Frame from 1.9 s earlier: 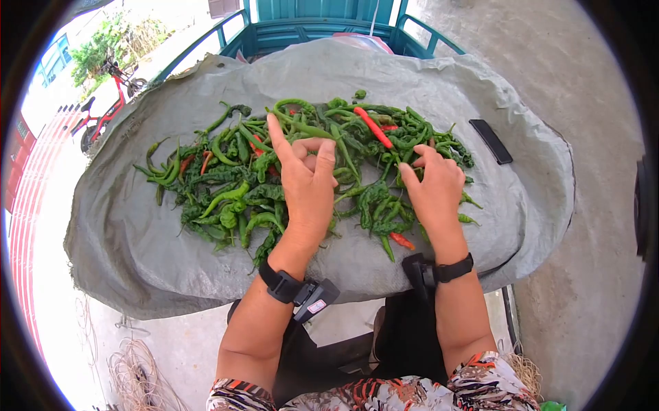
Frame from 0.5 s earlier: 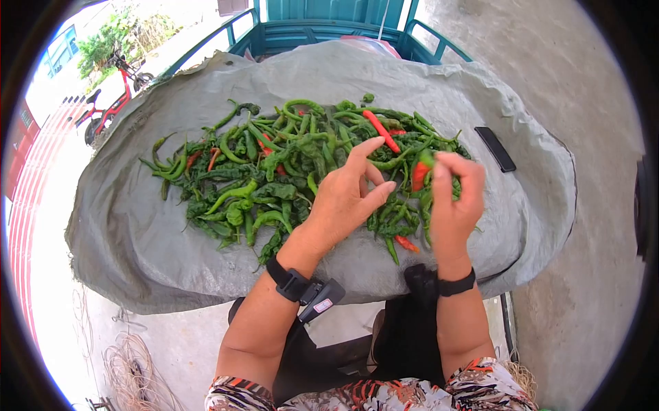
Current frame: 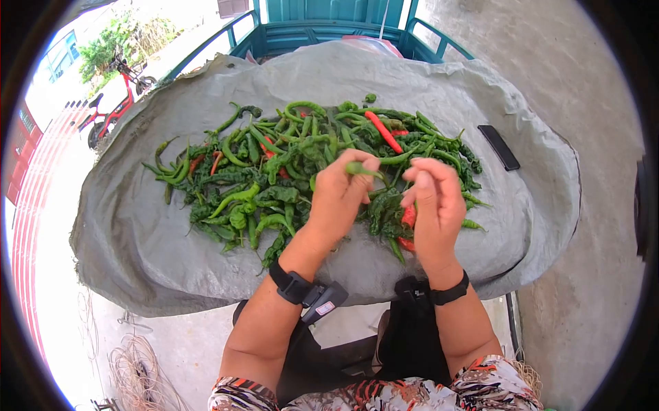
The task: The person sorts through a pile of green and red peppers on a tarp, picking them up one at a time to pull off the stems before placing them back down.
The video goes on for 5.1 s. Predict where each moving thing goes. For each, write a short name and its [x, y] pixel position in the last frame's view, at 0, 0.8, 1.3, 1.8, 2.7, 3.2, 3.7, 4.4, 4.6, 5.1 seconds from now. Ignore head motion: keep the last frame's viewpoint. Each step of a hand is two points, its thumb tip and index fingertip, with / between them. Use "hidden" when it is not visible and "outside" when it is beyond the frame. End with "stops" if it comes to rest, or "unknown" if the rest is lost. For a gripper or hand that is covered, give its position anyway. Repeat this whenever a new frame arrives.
long curved green pepper: [358, 169] [353, 156] [372, 166] [375, 235] hidden hidden hidden hidden hidden hidden
long slender green pepper: [394, 159] [394, 159] [394, 159] [380, 147] [356, 102] [311, 131] stops
tapered green pepper: hidden hidden hidden hidden [444, 118] [375, 161] [355, 123] [353, 159] [353, 159] hidden
thin curved green pepper: hidden hidden hidden hidden hidden hidden hidden hidden [427, 164] [347, 163]
left hand: [374, 163]/[375, 165] [353, 147]/[350, 135] [346, 146]/[337, 117] [357, 151]/[354, 159] [339, 137]/[328, 116] [358, 164]/[362, 130] [357, 175]/[370, 138] [394, 221]/[412, 208] [399, 198]/[404, 178] [356, 148]/[362, 150]
right hand: [417, 177]/[414, 162] [403, 172]/[397, 164] [411, 160]/[417, 131] [411, 160]/[412, 147] [453, 157]/[451, 143] [401, 174]/[391, 162] [459, 159]/[460, 148] [439, 158]/[446, 147] [417, 171]/[429, 153] [388, 186]/[391, 178]

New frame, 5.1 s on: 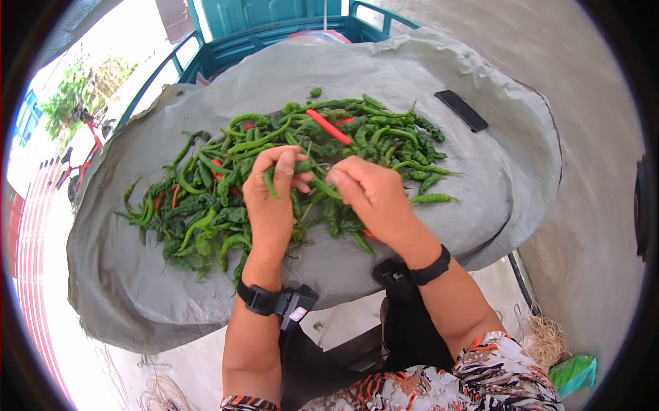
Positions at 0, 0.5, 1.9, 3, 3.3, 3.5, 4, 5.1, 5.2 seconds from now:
thin curved green pepper: [280, 171] [298, 182] [293, 187] [341, 210] stops
bumpy light green pepper: [432, 198] [432, 198] [432, 198] [417, 202] [433, 151] [393, 159] [319, 165] [282, 155] [282, 155]
long hooked green pepper: hidden hidden hidden hidden hidden hidden hidden [353, 144] [328, 179]
left hand: [288, 152]/[297, 153] [320, 167]/[318, 164] [328, 177]/[330, 160] [277, 163]/[336, 162] [302, 164]/[318, 157] [344, 190]/[338, 158] [288, 153]/[301, 154] [336, 188]/[330, 142] [330, 180]/[339, 146]
right hand: [331, 183]/[335, 173] [344, 163]/[345, 151] [331, 201]/[324, 185] [431, 204]/[420, 195] [432, 165]/[426, 152] [399, 165]/[392, 146] [352, 181]/[357, 169] [358, 174]/[359, 158] [337, 199]/[334, 182]

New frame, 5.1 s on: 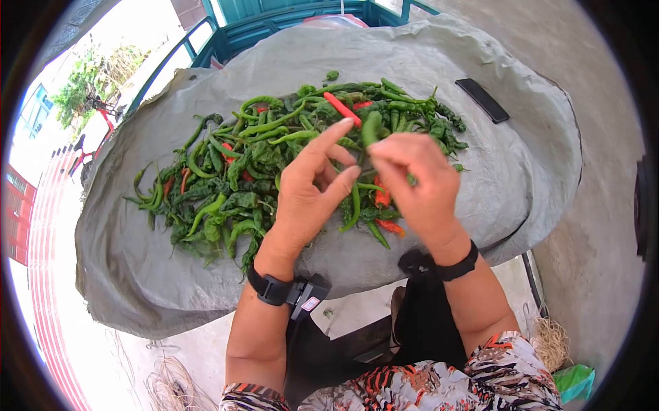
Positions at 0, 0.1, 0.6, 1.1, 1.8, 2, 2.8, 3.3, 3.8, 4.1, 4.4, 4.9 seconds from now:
long hooked green pepper: [371, 128] [343, 165] [318, 143] [300, 130] [333, 131] stops
thick green pepper with long stem: hidden hidden hidden hidden hidden hidden [426, 144] [374, 174] [360, 168] [359, 177] hidden hidden
left hand: [351, 175]/[345, 126] [345, 166]/[355, 130] [303, 137]/[326, 133] [298, 134]/[294, 109] [347, 165]/[348, 147] [352, 170]/[356, 152] [355, 170]/[357, 163] [370, 200]/[374, 167] [350, 172]/[350, 150] [341, 162]/[333, 152] [321, 146]/[308, 118] [320, 153]/[314, 116]
right hand: [375, 161]/[377, 144] [351, 187]/[349, 169] [380, 152]/[370, 151] [423, 130]/[425, 117] [398, 157]/[402, 144] [407, 147]/[406, 134] [457, 122]/[467, 102] [389, 172]/[396, 146] [386, 164]/[388, 136] [435, 134]/[441, 111] [460, 155]/[456, 139] [462, 180]/[455, 165]

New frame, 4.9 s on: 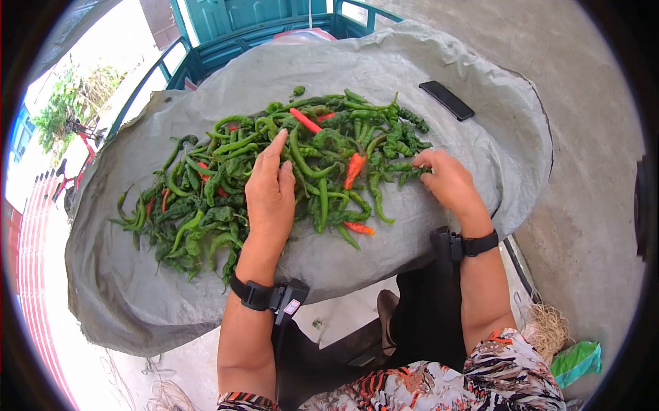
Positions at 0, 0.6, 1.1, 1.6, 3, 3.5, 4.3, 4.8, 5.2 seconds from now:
long wavy green pepper: [406, 166] [340, 167] [333, 166] [319, 166] [318, 172] stops
wide wrinkled dark green pepper: hidden hidden hidden hidden [344, 124] [295, 165] [318, 146] [318, 146] hidden
curled dark green pepper: hidden hidden hidden hidden hidden hidden [379, 141] [352, 169] [320, 150]
left hand: [287, 165]/[279, 131] [299, 164]/[287, 140] [315, 173]/[317, 162] [273, 158]/[269, 137] [290, 167]/[291, 135] [278, 176]/[281, 146] [300, 172]/[300, 146] [332, 183]/[323, 150] [317, 174]/[306, 147]
right hand: [428, 178]/[419, 164] [344, 178]/[340, 156] [337, 181]/[330, 155] [396, 148]/[400, 128] [345, 149]/[355, 117] [317, 179]/[310, 151] [379, 123]/[367, 121] [355, 135]/[347, 142] [314, 172]/[318, 154]

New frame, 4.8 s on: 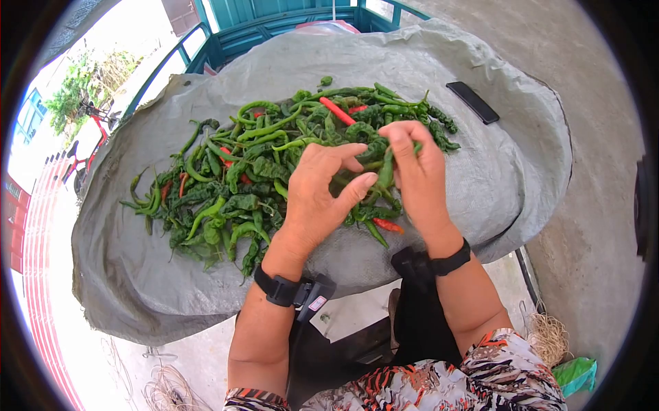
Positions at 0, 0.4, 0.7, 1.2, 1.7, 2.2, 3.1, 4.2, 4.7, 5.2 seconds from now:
curled dark green pepper: [388, 164] [357, 142] [317, 144] [325, 147] [367, 156] stops
long pale green pepper: hidden hidden hidden hidden hidden hidden hidden [322, 129] [315, 147] [334, 142]
left hand: [368, 178]/[360, 143] [352, 167]/[341, 139] [310, 142]/[295, 127] [324, 145]/[314, 132] [322, 150]/[318, 138] [338, 159]/[338, 152] [338, 160]/[341, 153] [316, 140]/[303, 112] [302, 141]/[307, 117] [338, 155]/[334, 130]
right hand: [396, 130]/[385, 137] [352, 164]/[355, 146] [348, 172]/[348, 157] [348, 173]/[354, 171] [400, 132]/[403, 124] [395, 143]/[396, 136] [403, 149]/[399, 136] [344, 208]/[332, 207] [389, 144]/[385, 137] [397, 150]/[400, 141]

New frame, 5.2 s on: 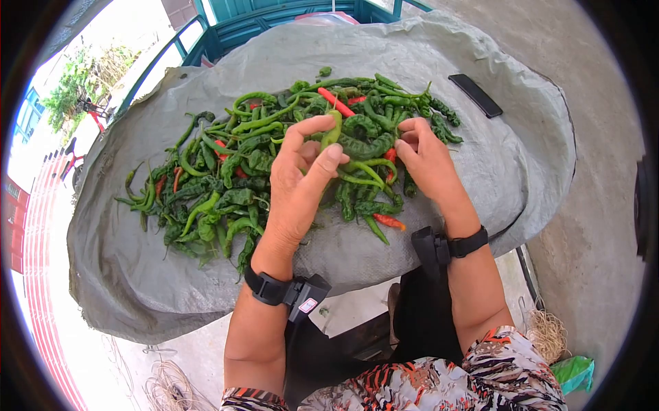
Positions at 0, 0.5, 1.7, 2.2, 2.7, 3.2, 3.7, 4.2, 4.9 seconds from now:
long pale green pepper: [333, 134] [360, 133] [367, 156] [363, 153] [359, 162] stops
left hand: [337, 147]/[333, 121] [341, 162]/[358, 143] [365, 173]/[370, 151] [351, 157]/[352, 155] [344, 151]/[343, 145] [312, 136]/[312, 139] [316, 142]/[307, 123] [324, 146]/[324, 134] [331, 150]/[332, 139]
right hand: [398, 143]/[402, 133] [409, 149]/[412, 134] [385, 144]/[378, 133] [374, 148]/[370, 137] [405, 130]/[406, 115] [404, 146]/[411, 124] [406, 152]/[412, 128] [407, 157]/[407, 145] [405, 161]/[407, 146]

